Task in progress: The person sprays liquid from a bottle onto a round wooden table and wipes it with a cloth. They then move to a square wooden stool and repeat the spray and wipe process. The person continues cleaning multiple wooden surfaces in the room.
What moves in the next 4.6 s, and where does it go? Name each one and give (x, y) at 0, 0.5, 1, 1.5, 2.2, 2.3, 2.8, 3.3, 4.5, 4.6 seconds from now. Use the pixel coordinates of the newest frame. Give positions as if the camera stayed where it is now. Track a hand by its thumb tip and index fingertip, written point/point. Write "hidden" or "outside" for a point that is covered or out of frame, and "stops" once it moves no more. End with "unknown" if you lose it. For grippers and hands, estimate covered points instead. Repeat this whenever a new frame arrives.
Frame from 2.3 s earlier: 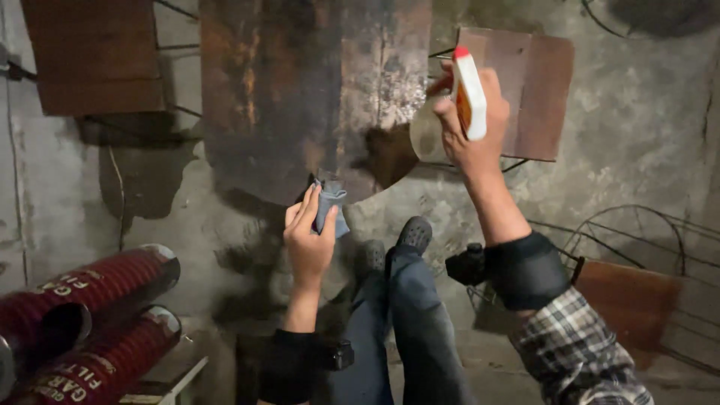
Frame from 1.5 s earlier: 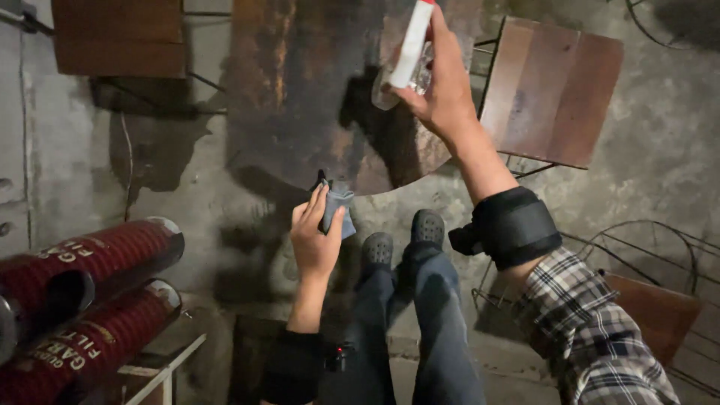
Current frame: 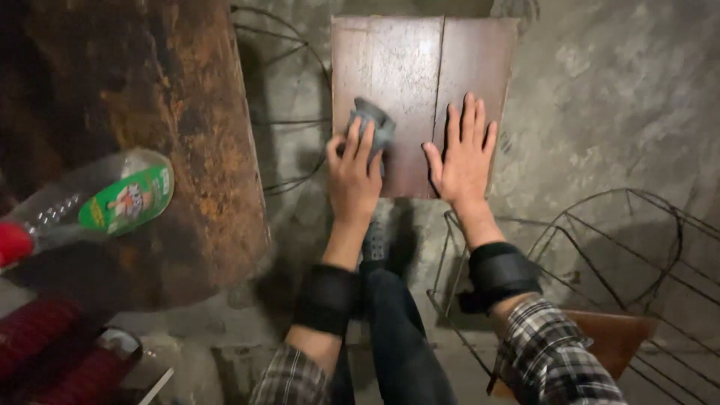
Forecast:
grey-blue cleaning cloth: (371, 126) (379, 58) (369, 69) (382, 184) (418, 35) (422, 49) (389, 187) (375, 52) (451, 158) (453, 144)
left hand: (378, 153)/(371, 125) (381, 82)/(377, 48) (373, 97)/(365, 63) (378, 206)/(386, 181) (404, 57)/(419, 24) (405, 72)/(421, 43) (376, 211)/(395, 186) (362, 78)/(368, 40) (443, 181)/(453, 155) (445, 167)/(458, 140)
right hand: (426, 144)/(455, 106) (426, 145)/(453, 106) (430, 144)/(452, 108) (446, 142)/(459, 117) (454, 143)/(460, 118) (455, 143)/(460, 118) (460, 146)/(459, 120) (459, 144)/(460, 117) (480, 169)/(500, 138) (479, 169)/(500, 138)

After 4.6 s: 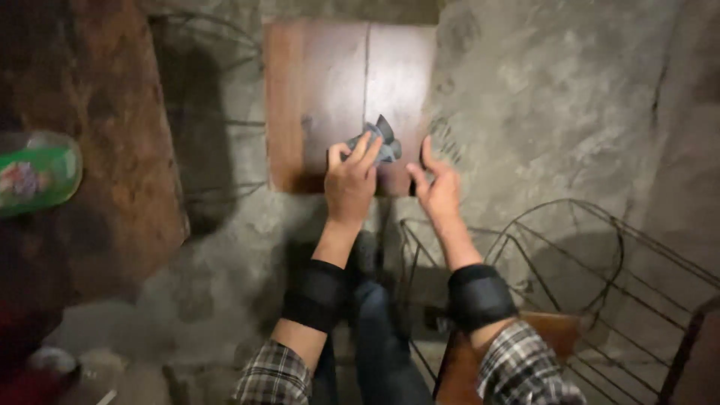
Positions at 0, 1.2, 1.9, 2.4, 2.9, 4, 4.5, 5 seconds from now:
grey-blue cleaning cloth: (377, 141) (410, 144) (290, 166) (406, 178) (290, 136) (325, 89) (415, 70) (395, 48)
left hand: (372, 164)/(379, 137) (402, 172)/(417, 146) (299, 184)/(284, 160) (408, 199)/(410, 175) (290, 163)/(284, 134) (318, 114)/(320, 83) (407, 97)/(412, 70) (385, 73)/(399, 39)
right hand: (409, 168)/(426, 138) (426, 174)/(427, 155) (414, 193)/(423, 173) (425, 193)/(424, 180) (410, 195)/(422, 171) (409, 200)/(417, 147) (414, 201)/(419, 159) (407, 202)/(417, 147)

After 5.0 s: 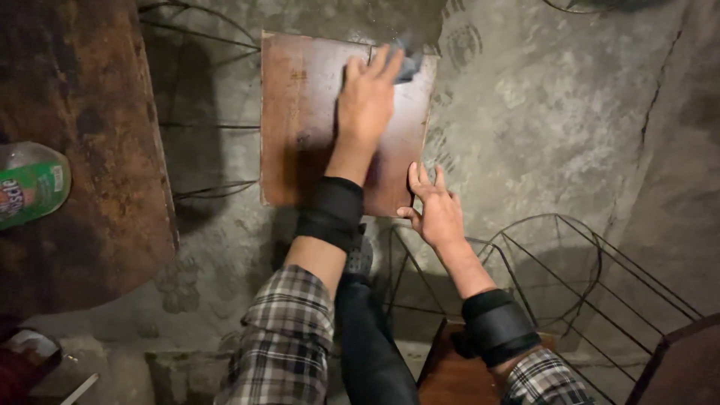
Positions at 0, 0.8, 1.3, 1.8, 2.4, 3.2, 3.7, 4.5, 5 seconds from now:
clear spray bottle with white and red trigger: (28, 187) (28, 187) (28, 187) (28, 187) (28, 187) (28, 187) (28, 187) (28, 187) (14, 160)
grey-blue cleaning cloth: (398, 63) (402, 70) (335, 96) (363, 108) (337, 152) (380, 184) (359, 203) (200, 270) (74, 359)
left hand: (387, 88)/(403, 55) (395, 98)/(400, 60) (321, 123)/(333, 90) (370, 138)/(363, 108) (332, 180)/(342, 153) (382, 209)/(381, 186) (351, 223)/(364, 203) (200, 285)/(192, 261) (88, 376)/(60, 360)
right hand: (399, 216)/(412, 163) (399, 215)/(413, 168) (396, 214)/(411, 166) (398, 212)/(437, 169) (398, 211)/(422, 197) (412, 219)/(409, 209) (412, 228)/(419, 215) (157, 244)/(164, 227) outside

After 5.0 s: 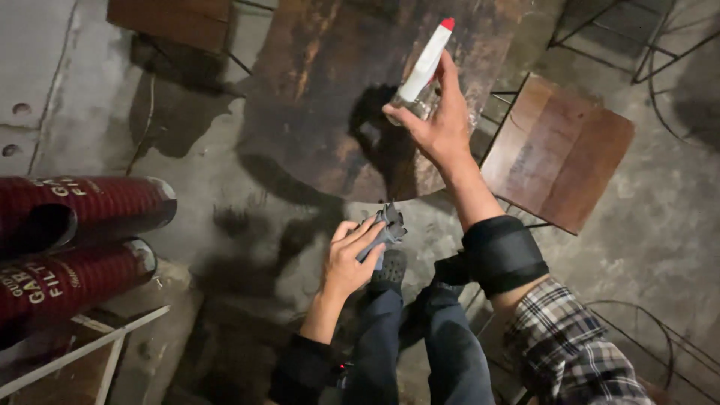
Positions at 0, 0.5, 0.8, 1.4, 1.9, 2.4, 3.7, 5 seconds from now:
clear spray bottle with white and red trigger: (419, 90) (471, 177) (592, 316) outside outside outside outside outside
grey-blue cleaning cloth: (385, 228) (374, 248) (432, 311) outside outside outside outside outside
left hand: (382, 246)/(381, 224) (373, 262)/(370, 236) (419, 330)/(422, 304) outside outside outside outside outside
right hand: (394, 107)/(437, 50) (472, 184)/(511, 141) (609, 348)/(645, 334) outside outside outside outside outside

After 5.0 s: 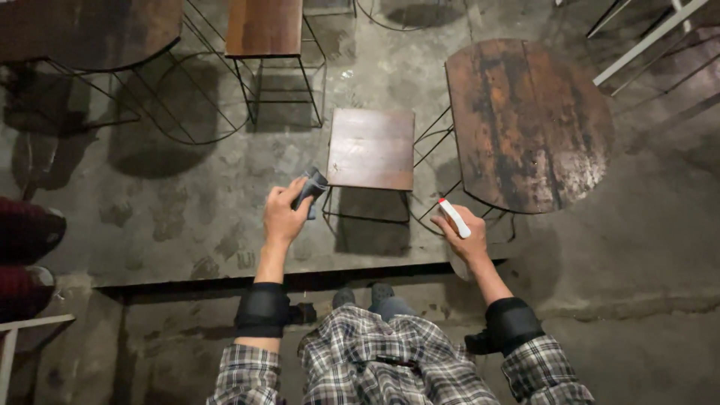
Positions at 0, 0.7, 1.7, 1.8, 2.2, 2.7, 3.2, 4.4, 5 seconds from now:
clear spray bottle with white and red trigger: (457, 236) (439, 241) (376, 231) (372, 233) (369, 233) (363, 235) (361, 237) (404, 226) (472, 211)
grey-blue cleaning cloth: (311, 189) (302, 192) (298, 210) (300, 213) (303, 215) (303, 215) (301, 219) (332, 207) (390, 186)
left hand: (308, 197)/(302, 176) (301, 202)/(296, 180) (298, 219)/(294, 198) (300, 220)/(296, 200) (303, 222)/(298, 203) (303, 224)/(298, 205) (301, 228)/(297, 209) (331, 217)/(329, 198) (390, 198)/(387, 177)
right hand: (434, 215)/(445, 212) (418, 220)/(425, 214) (357, 234)/(371, 213) (354, 235)/(369, 222) (352, 236)/(368, 225) (345, 236)/(359, 216) (341, 241)/(358, 230) (384, 226)/(403, 222) (456, 205)/(468, 192)

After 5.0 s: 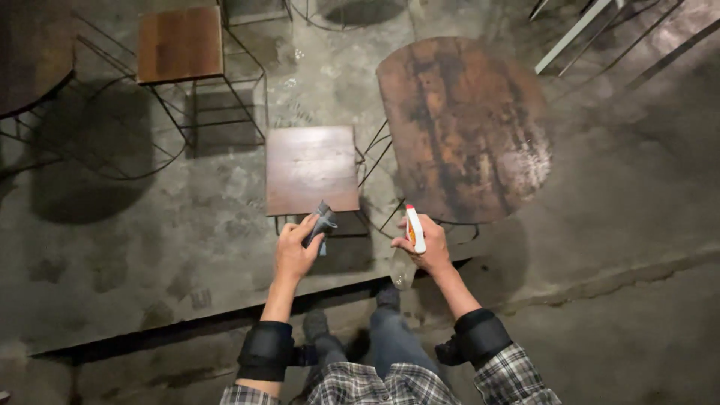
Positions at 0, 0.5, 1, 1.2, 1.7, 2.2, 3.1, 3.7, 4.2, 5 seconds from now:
clear spray bottle with white and red trigger: (409, 244) (476, 236) (492, 273) (496, 278) (535, 285) (582, 267) (612, 263) (596, 273) (567, 304) (546, 271)
grey-blue cleaning cloth: (321, 224) (366, 212) (376, 237) (379, 245) (415, 256) (458, 245) (475, 246) (465, 243) (435, 261) (393, 270)
left hand: (322, 237)/(316, 215) (367, 224)/(362, 201) (372, 249)/(369, 226) (377, 259)/(374, 234) (412, 263)/(410, 241) (457, 259)/(453, 235) (475, 257)/(469, 234) (465, 259)/(461, 235) (434, 276)/(431, 252) (392, 279)/(386, 257)
right hand: (392, 240)/(404, 223) (455, 234)/(474, 220) (468, 272)/(489, 248) (471, 273)/(494, 265) (512, 267)/(530, 263) (568, 246)/(576, 256) (600, 239)/(604, 239) (585, 254)/(589, 256) (544, 289)/(551, 286) (531, 240)/(536, 243)

